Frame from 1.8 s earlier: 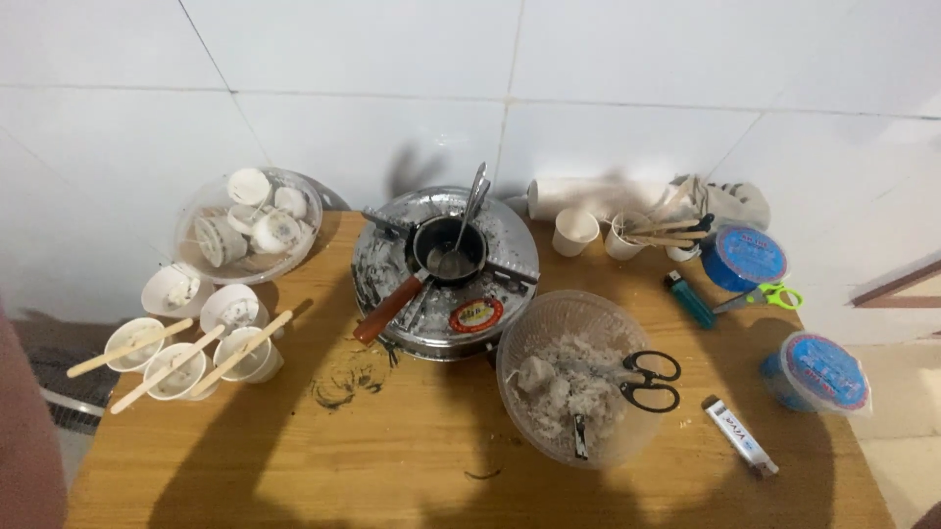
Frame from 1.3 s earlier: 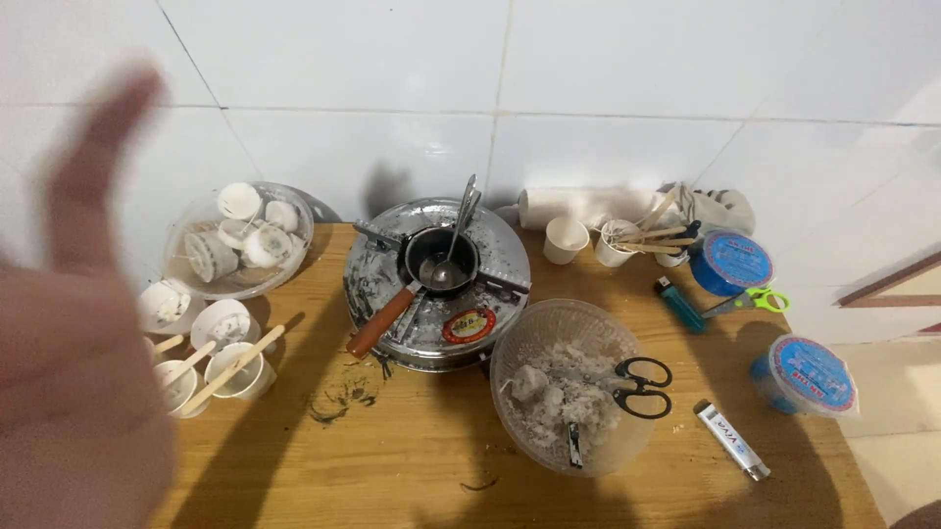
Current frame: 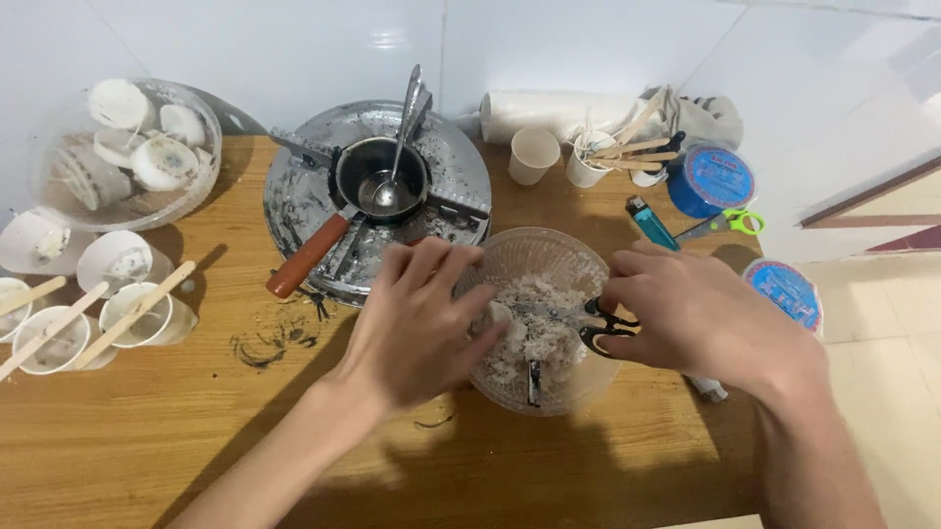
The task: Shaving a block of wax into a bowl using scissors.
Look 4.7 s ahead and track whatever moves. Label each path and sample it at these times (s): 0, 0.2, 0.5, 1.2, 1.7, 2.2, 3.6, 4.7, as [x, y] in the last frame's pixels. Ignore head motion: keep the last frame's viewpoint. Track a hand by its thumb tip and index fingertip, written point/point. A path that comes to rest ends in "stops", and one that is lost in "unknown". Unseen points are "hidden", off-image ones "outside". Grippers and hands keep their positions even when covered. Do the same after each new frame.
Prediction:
black-handled scissors: [585, 320] [592, 308] [606, 300] [623, 315] [644, 325] [644, 323] [620, 299] [588, 302]
small block of wax: [494, 317] [495, 320] [504, 335] hidden hidden hidden [489, 322] hidden
clear plastic bowl of wax shavings: [540, 320] [540, 320] [540, 320] [540, 320] [540, 320] [540, 320] [540, 320] [510, 331]
left hand: [516, 325]/[486, 299] [508, 344]/[478, 307] [510, 349]/[471, 308] [610, 297]/[605, 285] [549, 281]/[588, 254] [555, 302]/[561, 263] [538, 276]/[536, 235] [498, 334]/[493, 288]
right hand: [602, 346]/[629, 326] [604, 325]/[630, 314] [650, 307]/[651, 295] [654, 352]/[679, 308] [684, 363]/[703, 341] [685, 358]/[696, 333] [657, 336]/[677, 307] [609, 328]/[632, 313]

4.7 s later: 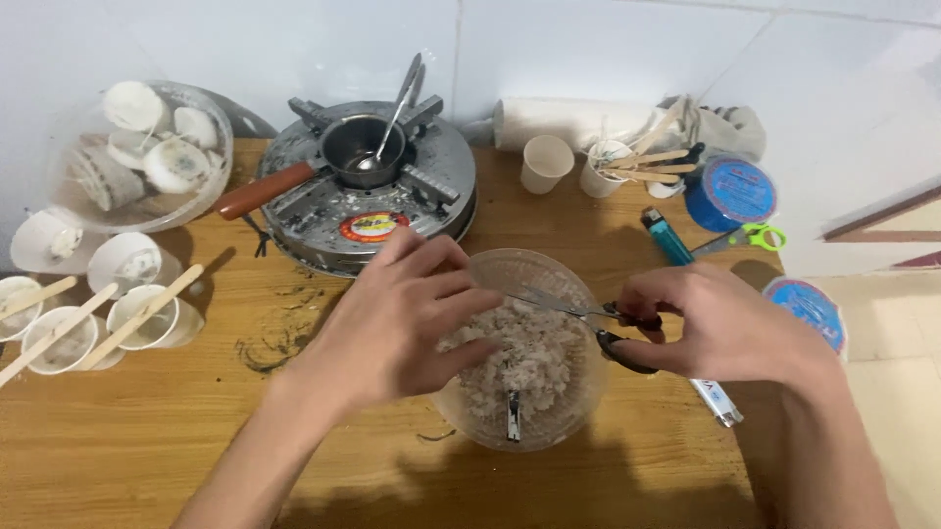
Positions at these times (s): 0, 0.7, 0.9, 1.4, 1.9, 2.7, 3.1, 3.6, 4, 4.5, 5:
black-handled scissors: [598, 316] [578, 319] [589, 318] [604, 297] [609, 329] [597, 331] [610, 338] [592, 323] [581, 323] [585, 338] [576, 350]
small block of wax: hidden [477, 340] [498, 320] [506, 285] [513, 302] [506, 300] [508, 301] [502, 292] [503, 295] [490, 293] [496, 305]
left hand: [503, 353]/[500, 304] [491, 368]/[454, 341] [504, 343]/[495, 305] [505, 316]/[509, 262] [502, 316]/[509, 285] [503, 321]/[499, 284] [496, 316]/[504, 286] [503, 327]/[500, 271] [508, 325]/[503, 277] [503, 316]/[488, 294] [507, 323]/[485, 318]
right hand: [619, 347]/[644, 332] [583, 356]/[620, 338] [593, 354]/[621, 335] [615, 336]/[632, 306] [624, 376]/[649, 341] [603, 364]/[638, 353] [616, 380]/[659, 355] [605, 369]/[624, 316] [590, 365]/[625, 332] [588, 371]/[636, 355] [578, 398]/[634, 380]

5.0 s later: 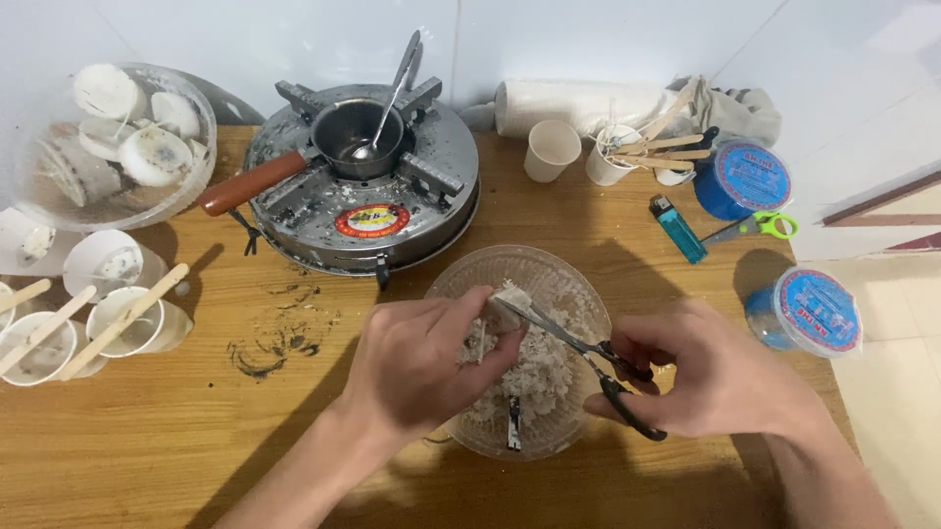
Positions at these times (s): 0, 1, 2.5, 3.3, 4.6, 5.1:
black-handled scissors: [588, 351] [599, 354] [586, 355] [599, 359] [579, 420] [581, 411]
small block of wax: [507, 309] [501, 300] [501, 313] [512, 312] [518, 329] [522, 333]
left hand: [518, 326]/[494, 321] [512, 315]/[496, 294] [514, 320]/[494, 308] [520, 319]/[500, 293] [532, 347]/[519, 324] [531, 351]/[503, 353]
right hand: [591, 402]/[651, 382] [589, 396]/[662, 384] [583, 399]/[640, 392] [598, 398]/[637, 406] [552, 449]/[619, 485] [557, 450]/[621, 473]

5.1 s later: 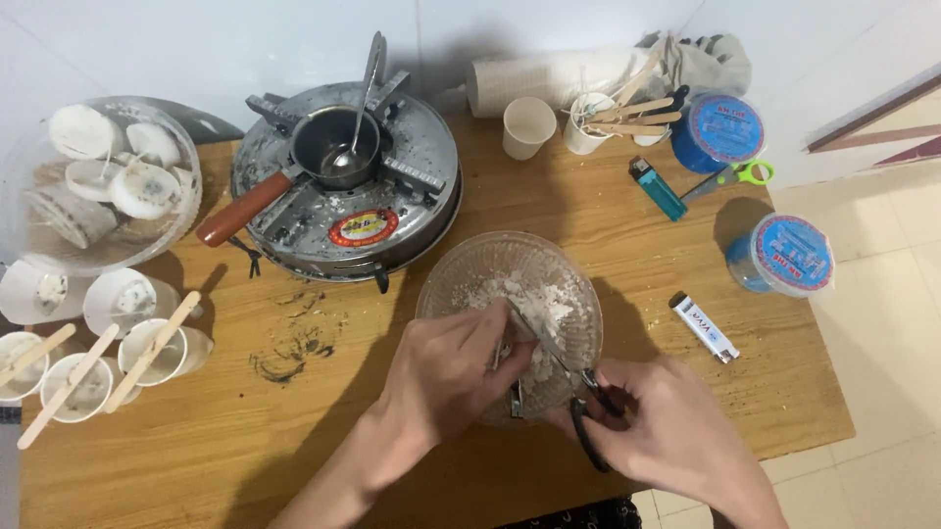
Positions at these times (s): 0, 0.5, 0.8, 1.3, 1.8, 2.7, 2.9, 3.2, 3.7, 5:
black-handled scissors: [578, 381] [572, 382] [579, 383] [571, 380] [564, 381] [575, 391] [557, 389] stops
small block of wax: [516, 323] [508, 322] [512, 315] [509, 316] [509, 322] [509, 317] [502, 321] [488, 318] [495, 327] [488, 329]
left hand: [527, 337]/[502, 344] [516, 328]/[497, 333] [519, 331]/[509, 309] [515, 324]/[503, 322] [511, 333]/[500, 305] [514, 326]/[504, 300] [506, 332]/[494, 303] [494, 334]/[475, 296] [504, 339]/[485, 304] [493, 343]/[474, 305]
right hand: [560, 418]/[617, 431] [540, 424]/[616, 431] [555, 417]/[623, 438] [552, 419]/[611, 430] [545, 425]/[610, 427] [540, 426]/[608, 446] [525, 430]/[590, 435] [519, 428]/[589, 452] [528, 433]/[606, 449] [527, 419]/[602, 432]

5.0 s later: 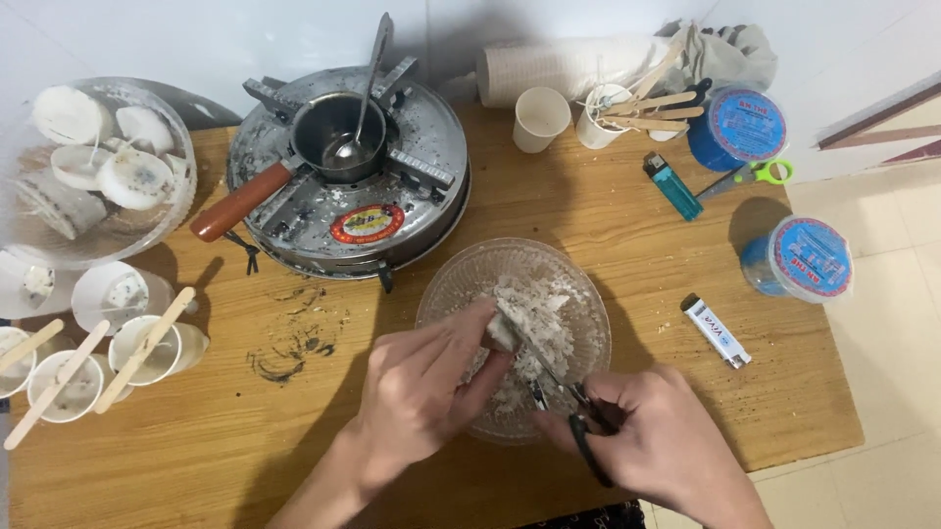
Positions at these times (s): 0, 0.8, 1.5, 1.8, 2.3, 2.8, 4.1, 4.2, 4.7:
black-handled scissors: [568, 394] [574, 402] [556, 403] [555, 402] [552, 397] [550, 409] [563, 412] [561, 407] [558, 400]
left hand: [506, 345]/[488, 306] [508, 348]/[494, 313] [500, 338]/[493, 314] [508, 348]/[493, 318] [503, 346]/[491, 322] [507, 353]/[493, 323] [507, 361]/[506, 336] [508, 352]/[505, 332] [508, 353]/[501, 320]
right hand: [537, 422]/[616, 438] [534, 440]/[628, 444] [518, 438]/[600, 448] [524, 426]/[605, 445] [518, 431]/[596, 444] [516, 444]/[593, 454] [525, 441]/[612, 457] [526, 441]/[612, 461] [519, 441]/[604, 453]

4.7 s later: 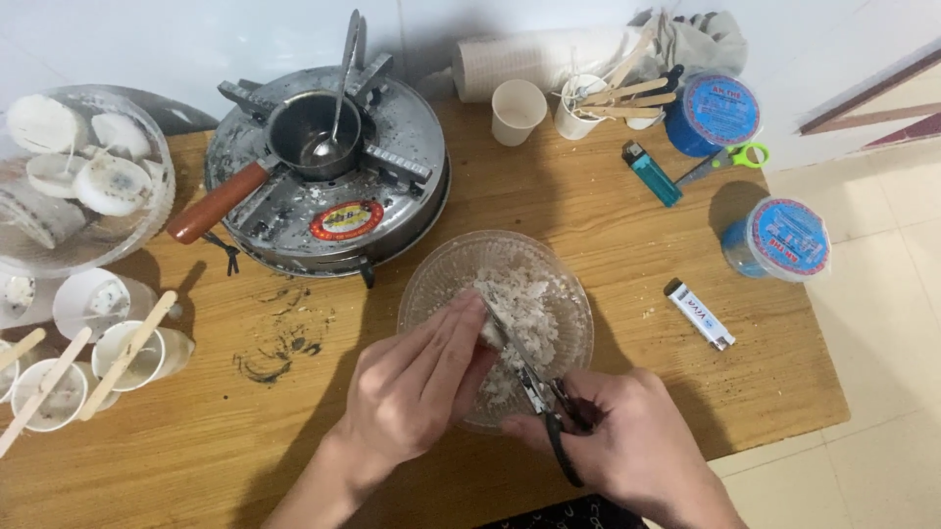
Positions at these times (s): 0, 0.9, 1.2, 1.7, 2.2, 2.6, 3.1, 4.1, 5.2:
black-handled scissors: [544, 388] [565, 386] [563, 384] [561, 382] [565, 381] [563, 376] [570, 381] [565, 375] [562, 387]
left hand: [489, 341]/[480, 309] [490, 340]/[479, 291] [495, 355]/[485, 293] [494, 360]/[492, 307] [494, 361]/[492, 307] [502, 363]/[495, 332] [495, 355]/[492, 322] [488, 355]/[486, 304] [485, 333]/[469, 299]
right hand: [507, 430]/[591, 438] [530, 422]/[596, 432] [524, 431]/[596, 415] [531, 413]/[570, 393] [527, 424]/[605, 410] [538, 414]/[595, 397] [541, 412]/[599, 413] [537, 409]/[596, 398] [529, 428]/[604, 422]

